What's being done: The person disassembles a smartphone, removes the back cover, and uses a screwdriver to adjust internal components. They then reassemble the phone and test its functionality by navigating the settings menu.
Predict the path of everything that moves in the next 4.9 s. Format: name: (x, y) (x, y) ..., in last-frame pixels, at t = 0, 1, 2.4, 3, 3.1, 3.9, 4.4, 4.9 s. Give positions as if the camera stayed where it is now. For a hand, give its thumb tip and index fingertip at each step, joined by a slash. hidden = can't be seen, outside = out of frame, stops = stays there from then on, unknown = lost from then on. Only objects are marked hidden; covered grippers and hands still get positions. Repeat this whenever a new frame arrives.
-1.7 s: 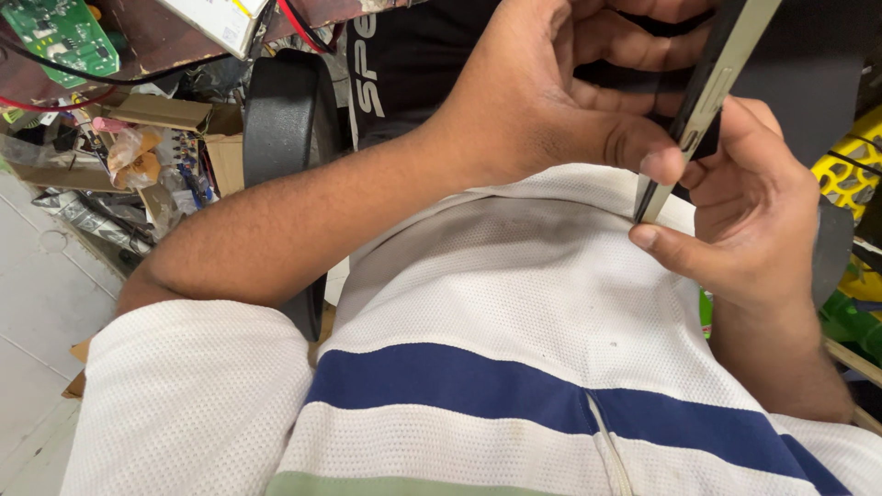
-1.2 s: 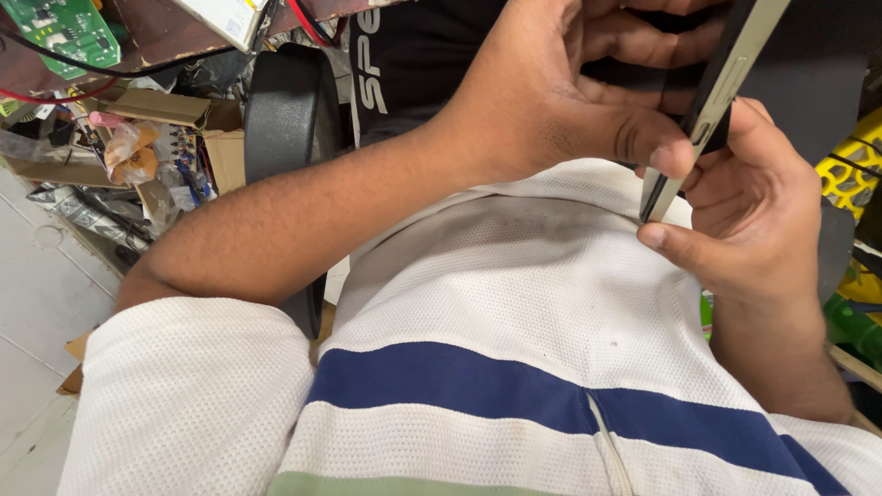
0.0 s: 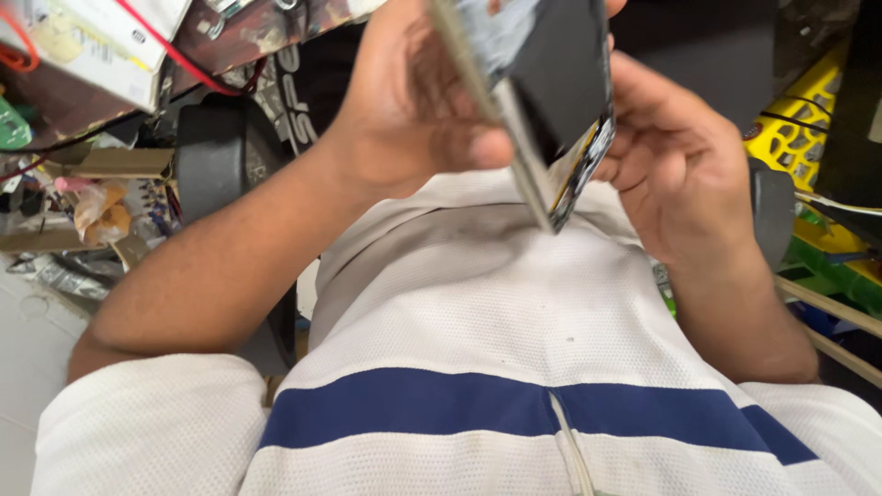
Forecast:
smartphone with exposed back: (540, 76) (610, 48) (581, 203) (577, 184) (575, 186) (580, 169) (547, 196) (536, 194)
left hand: (509, 157)/(538, 11) (584, 226)/(562, 122) (586, 210)/(549, 198) (584, 190)/(570, 168) (575, 188)/(557, 178) (559, 160)/(557, 130) (541, 206)/(538, 178) (500, 213)/(476, 200)
right hand: (654, 182)/(605, 90) (606, 159)/(595, 161) (582, 217)/(597, 185) (597, 198)/(603, 163) (593, 195)/(598, 164) (606, 178)/(628, 144) (566, 193)/(557, 178) (568, 196)/(563, 182)

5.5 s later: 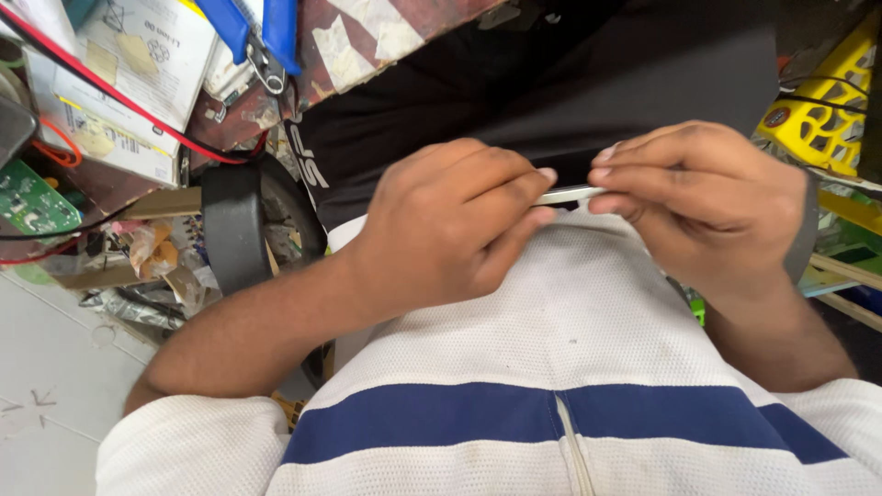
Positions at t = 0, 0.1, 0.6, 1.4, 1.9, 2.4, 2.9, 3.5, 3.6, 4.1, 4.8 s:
smartphone with exposed back: (565, 196) (557, 201) (547, 177) (577, 173) (566, 188) (547, 180) (576, 189) (553, 223) (552, 226) (541, 229) (545, 119)
left hand: (553, 217)/(547, 184) (560, 208)/(557, 190) (536, 165)/(529, 168) (544, 166)/(545, 143) (533, 181)/(540, 175) (527, 169)/(517, 155) (556, 221)/(536, 149) (536, 265)/(488, 228) (535, 267)/(489, 230) (460, 273)/(435, 214) (410, 102)/(414, 134)
right hand: (579, 195)/(598, 177) (565, 200)/(576, 189) (585, 195)/(602, 156) (582, 191)/(607, 152) (575, 205)/(599, 164) (583, 200)/(599, 161) (590, 189)/(602, 169) (603, 235)/(622, 208) (606, 237)/(622, 212) (645, 265)/(650, 216) (653, 140)/(635, 96)

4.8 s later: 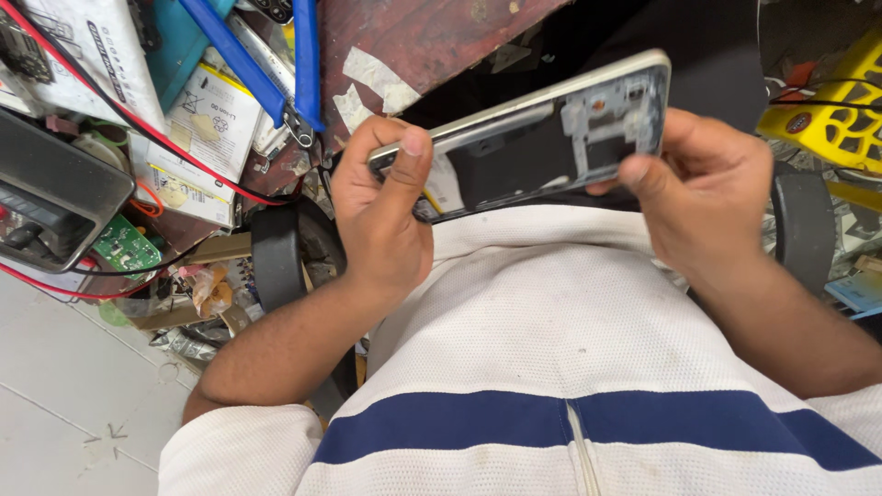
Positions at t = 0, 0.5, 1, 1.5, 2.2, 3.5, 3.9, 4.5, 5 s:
smartphone with exposed back: (531, 145) (613, 138) (624, 154) (611, 141) (625, 155) (556, 130) (565, 126) (559, 127) (558, 126)
left hand: (413, 141)/(420, 166) (535, 225)/(528, 222) (567, 271)/(557, 249) (571, 258)/(557, 220) (577, 262)/(568, 209) (483, 150)/(498, 101) (496, 190)/(497, 94) (497, 182)/(497, 94) (501, 182)/(497, 91)
right hand: (629, 155)/(612, 119) (667, 121)/(638, 102) (640, 142)/(634, 120) (608, 177)/(615, 75) (671, 171)/(571, 111) (575, 235)/(545, 120) (594, 175)/(559, 120) (579, 216)/(579, 111) (586, 198)/(579, 110)

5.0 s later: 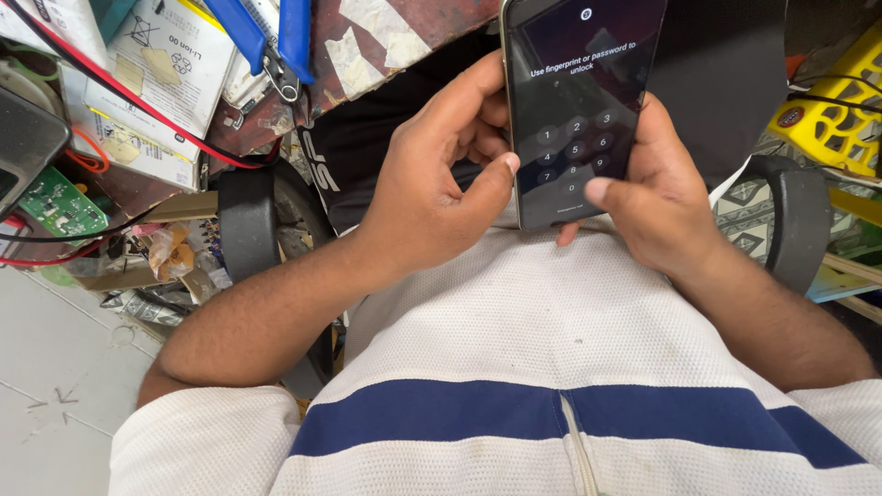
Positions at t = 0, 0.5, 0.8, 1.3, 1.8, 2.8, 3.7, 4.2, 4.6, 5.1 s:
smartphone with exposed back: (576, 103) (588, 111) (587, 110) (606, 113) (579, 98) (576, 100) (608, 128) (606, 126) (592, 123) (588, 121)
left hand: (511, 162)/(518, 58) (527, 169)/(526, 65) (530, 169)/(528, 63) (541, 188)/(549, 71) (506, 162)/(502, 55) (507, 158)/(503, 54) (540, 197)/(549, 106) (544, 197)/(550, 109) (531, 183)/(534, 89) (530, 181)/(529, 89)
right hand: (594, 184)/(595, 86) (615, 164)/(600, 83) (619, 171)/(599, 87) (587, 177)/(607, 94) (580, 199)/(603, 83) (586, 202)/(598, 84) (660, 124)/(580, 141) (619, 142)/(576, 142) (685, 103)/(572, 135) (674, 107)/(574, 140)

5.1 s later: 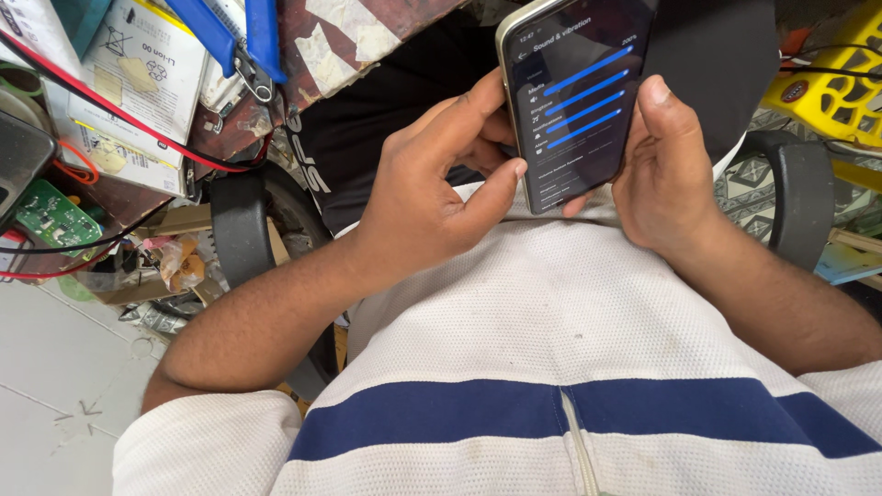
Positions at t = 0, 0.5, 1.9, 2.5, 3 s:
smartphone with exposed back: (573, 99) (559, 80) (458, 164) (459, 179) (451, 178)
left hand: (516, 167)/(506, 69) (525, 177)/(453, 19) (417, 277)/(525, 136) (477, 304)/(521, 139) (484, 309)/(515, 143)
right hand: (664, 79)/(563, 123) (661, 142)/(551, 110) (585, 290)/(588, 278) (582, 297)/(574, 311) (561, 292)/(550, 308)

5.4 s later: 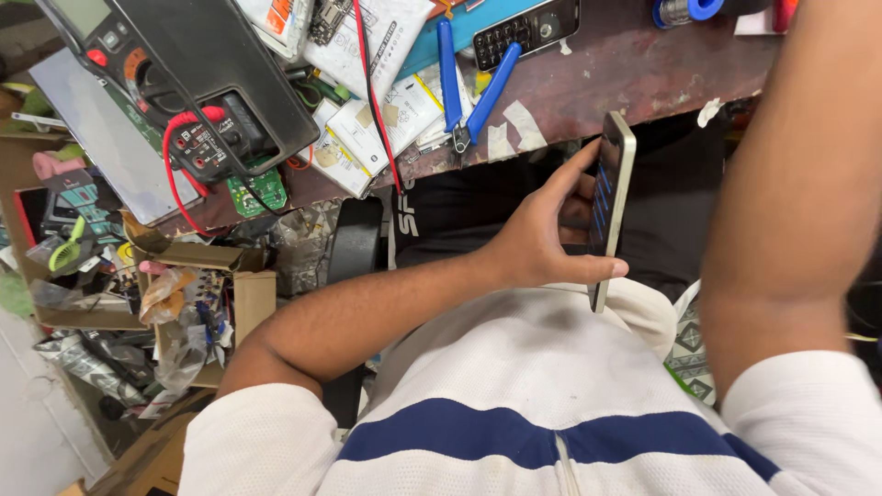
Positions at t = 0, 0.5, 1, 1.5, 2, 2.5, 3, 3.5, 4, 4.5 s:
smartphone with exposed back: (611, 207) (591, 215) (594, 204) (552, 148) (560, 175) (562, 180) (561, 182) stops
silver electric screwdriver: hidden outside outside (762, 207) (706, 321) (699, 319) (694, 309) (690, 306) (684, 295) (679, 287)
left hand: (615, 271)/(597, 145) (613, 264)/(561, 151) (617, 277)/(559, 138) (558, 204)/(563, 104) (567, 229)/(587, 156) (570, 234)/(586, 160) (568, 241)/(586, 164) (569, 240)/(578, 156) (569, 241)/(568, 146) (566, 240)/(562, 152)

